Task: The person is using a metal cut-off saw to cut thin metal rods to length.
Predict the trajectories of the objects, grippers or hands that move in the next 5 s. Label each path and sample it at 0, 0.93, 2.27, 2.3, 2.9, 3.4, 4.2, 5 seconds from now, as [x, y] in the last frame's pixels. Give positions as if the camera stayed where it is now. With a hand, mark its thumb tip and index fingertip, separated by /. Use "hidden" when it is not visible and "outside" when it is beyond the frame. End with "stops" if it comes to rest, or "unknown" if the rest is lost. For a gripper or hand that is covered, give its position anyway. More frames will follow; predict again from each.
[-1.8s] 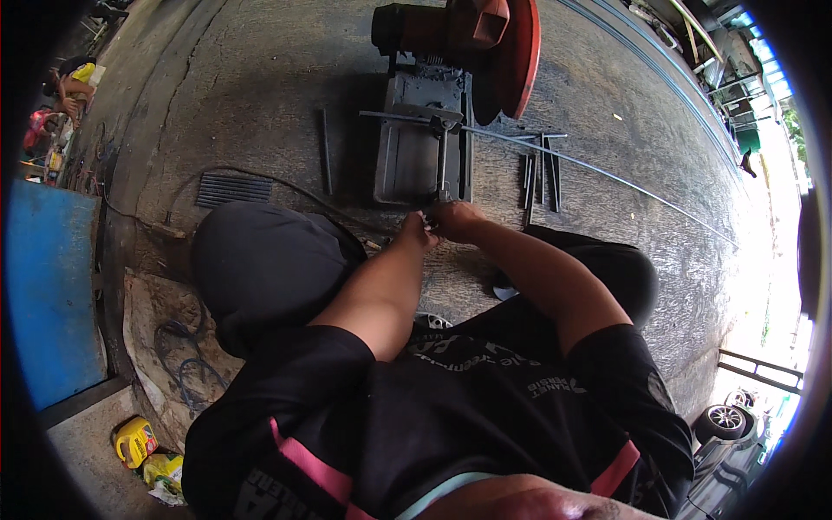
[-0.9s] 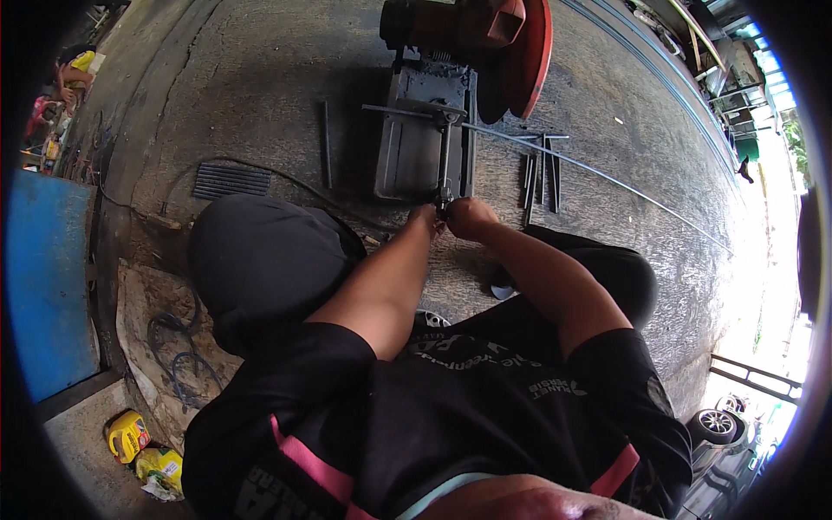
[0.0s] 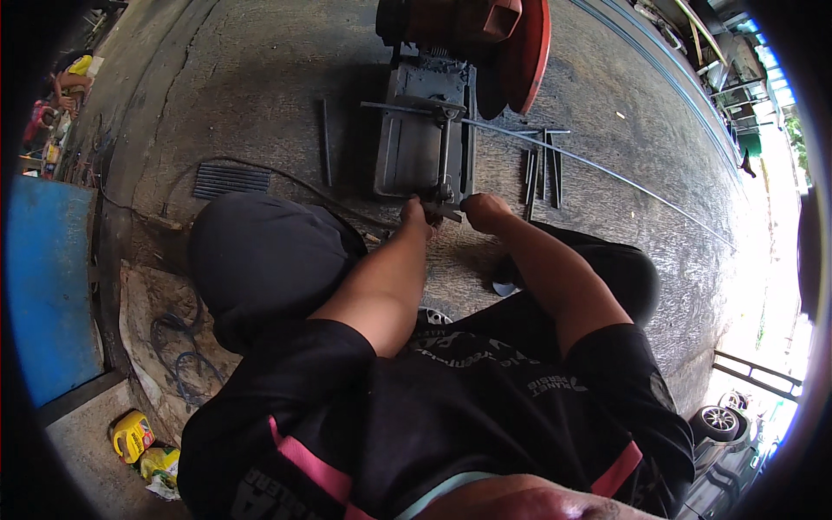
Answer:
left hand: [418, 199]/[427, 202] [426, 197]/[435, 202] [430, 200]/[447, 202] [428, 200]/[443, 199] [428, 201]/[440, 198] [419, 206]/[429, 205] [420, 209]/[431, 209] [424, 208]/[434, 209]
right hand: [470, 214]/[465, 211] [455, 211]/[446, 203] [448, 211]/[442, 195] [443, 213]/[437, 196] [432, 221]/[427, 210] [428, 212]/[430, 208] [414, 206]/[434, 211] [423, 218]/[439, 219]

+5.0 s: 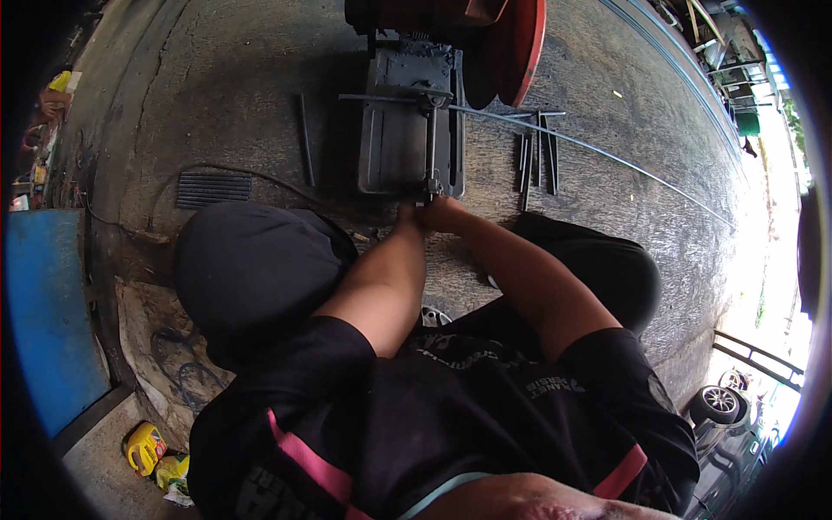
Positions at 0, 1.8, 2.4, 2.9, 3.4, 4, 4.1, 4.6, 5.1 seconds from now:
red cut-off saw head: [455, 16] [455, 16] [474, 3] [458, 20] [462, 30] [462, 34] [461, 34] [460, 41] [458, 54]
left hand: [414, 200]/[424, 201] [334, 126]/[327, 136] outside outside [491, 13]/[478, 20] [489, 37]/[476, 47] [490, 36]/[476, 47] [489, 49]/[481, 56] [482, 77]/[473, 87]
right hand: [412, 214]/[429, 213] [517, 79]/[521, 90] outside [500, 7]/[522, 9] [503, 32]/[522, 24] [501, 44]/[523, 33] [501, 43]/[523, 32] [500, 53]/[524, 39] [496, 73]/[517, 57]

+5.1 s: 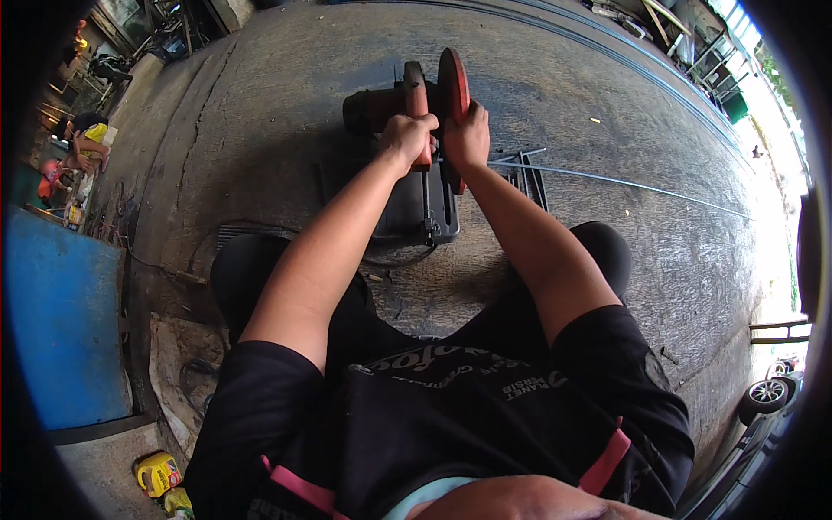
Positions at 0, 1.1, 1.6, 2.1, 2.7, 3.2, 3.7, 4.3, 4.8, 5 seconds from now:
left hand: [436, 122]/[433, 131] [433, 162]/[432, 170] [435, 163]/[431, 181] [436, 162]/[429, 183] [431, 169]/[427, 166] [435, 178]/[427, 174] [436, 169]/[428, 162] [435, 168]/[430, 170] [436, 171]/[428, 169] [436, 171]/[425, 179]
right hand: [454, 119]/[468, 102] [452, 151]/[469, 131] [451, 152]/[467, 139] [450, 155]/[465, 139] [453, 154]/[469, 138] [450, 155]/[466, 142] [451, 155]/[470, 137] [452, 154]/[468, 142] stops

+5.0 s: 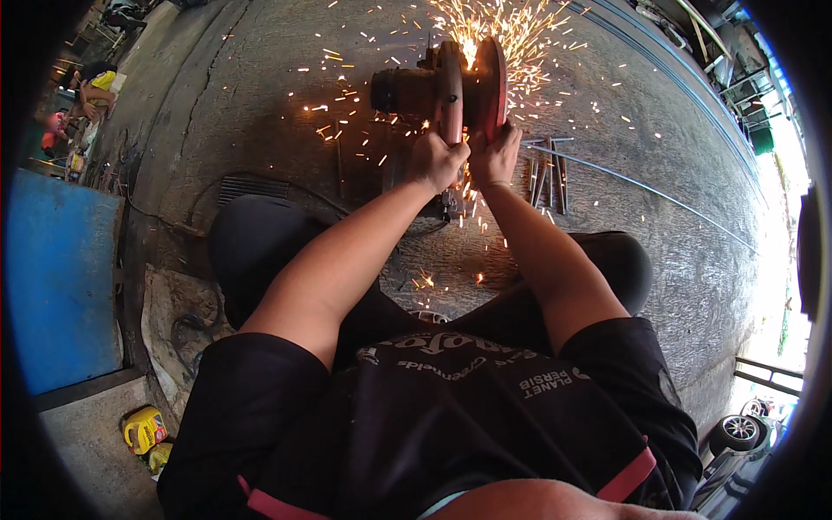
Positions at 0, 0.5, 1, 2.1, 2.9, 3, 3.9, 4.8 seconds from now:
red cut-off saw head: [454, 92] [453, 94] [452, 95] [452, 100] [455, 102] [455, 101] [468, 37] [474, 24]
left hand: [466, 147]/[453, 153] [466, 153]/[456, 163] [463, 148]/[452, 145] [461, 164]/[449, 139] [462, 162]/[453, 142] [463, 162]/[454, 142] outside/[480, 11] outside
right hand: [483, 131]/[500, 123] [485, 133]/[502, 122] [481, 135]/[501, 121] [477, 150]/[501, 134] [478, 149]/[501, 133] [478, 149]/[501, 133] [508, 5]/[521, 14] [505, 4]/outside

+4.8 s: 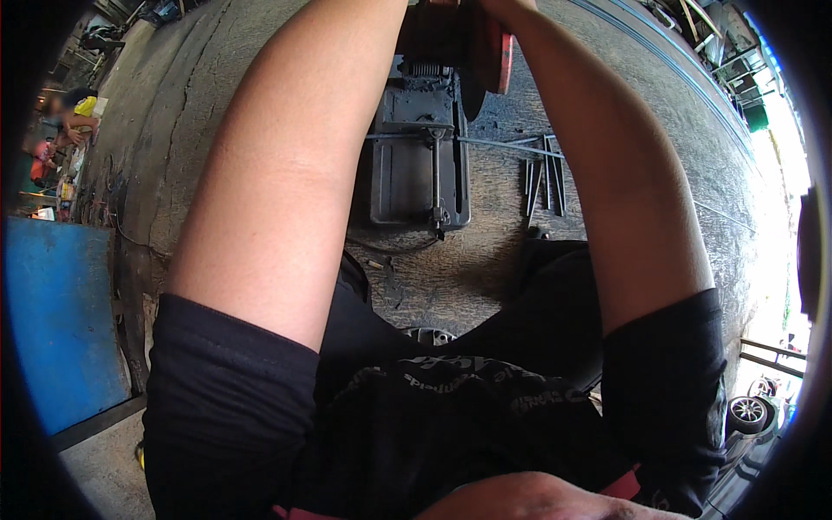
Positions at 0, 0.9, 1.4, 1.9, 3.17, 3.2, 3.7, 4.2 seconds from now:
red cut-off saw head: [455, 26] [440, 41] stops
left hand: outside [434, 191]/[419, 200] [429, 232]/[424, 231] [441, 264]/[452, 229] [441, 274]/[444, 265] [440, 272]/[443, 262] [440, 301]/[440, 281] [434, 267]/[428, 238]
right hand: outside [470, 222]/[492, 228] [439, 234]/[454, 232] [468, 257]/[472, 263] stops

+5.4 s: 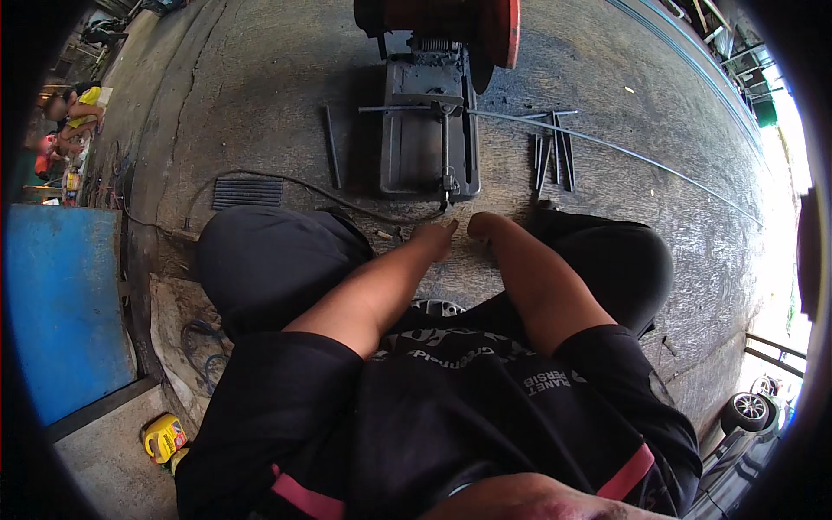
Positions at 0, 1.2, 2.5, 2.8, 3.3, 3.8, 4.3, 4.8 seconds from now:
short thin metal rod piece: [410, 108] [410, 108] [400, 111] [347, 100] [418, 129] [490, 150] [487, 144] [483, 144]
left hand: [444, 250]/[456, 224] [392, 156]/[387, 164] [360, 109]/[367, 113] [326, 87]/[329, 90] [384, 140]/[352, 144] [386, 100]/[362, 108] [372, 98]/[352, 103] [371, 103]/[350, 109]
right hand: [473, 232]/[475, 236] [416, 195]/[420, 193] [394, 135]/[391, 137] [378, 120]/[384, 112] [419, 145]/[415, 156] [494, 146]/[480, 158] [489, 143]/[480, 161] [485, 140]/[470, 149]

